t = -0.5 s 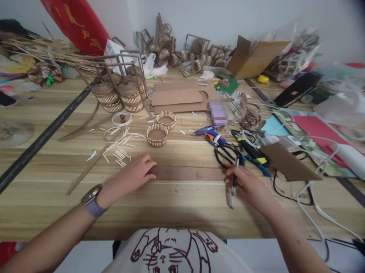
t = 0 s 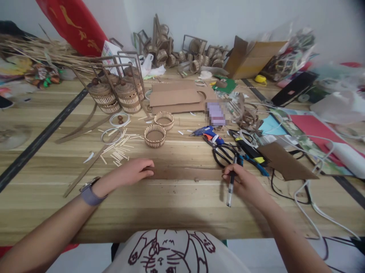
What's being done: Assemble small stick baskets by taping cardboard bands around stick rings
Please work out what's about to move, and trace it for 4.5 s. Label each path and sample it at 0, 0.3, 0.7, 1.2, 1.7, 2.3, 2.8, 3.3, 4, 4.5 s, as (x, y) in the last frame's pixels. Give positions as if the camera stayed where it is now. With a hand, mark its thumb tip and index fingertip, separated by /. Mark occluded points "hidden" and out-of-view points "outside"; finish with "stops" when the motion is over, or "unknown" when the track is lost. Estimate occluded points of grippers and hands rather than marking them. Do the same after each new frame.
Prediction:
long brown cardboard strip: (187, 174) (186, 173) (186, 172) (188, 177) (184, 172) (176, 169) (186, 169) (190, 168) stops
black pen with clear cap: (232, 182) (231, 181) (230, 181) (238, 193) (236, 183) (221, 173) (223, 172) (231, 182) (226, 184) (226, 184)
left hand: (152, 172)/(150, 173) (151, 171)/(148, 173) (150, 169)/(148, 172) (150, 172)/(148, 174) (145, 167)/(143, 169) (136, 168)/(137, 167) (166, 173)/(176, 159) (171, 172)/(178, 161) (169, 175)/(177, 165) (169, 175)/(179, 172)
right hand: (228, 178)/(226, 176) (223, 174)/(224, 174) (225, 175)/(224, 173) (233, 187)/(229, 188) (228, 177)/(230, 176) (218, 171)/(219, 165) (220, 167)/(222, 163) (227, 176)/(228, 176) (222, 176)/(221, 176) (222, 175)/(221, 176)

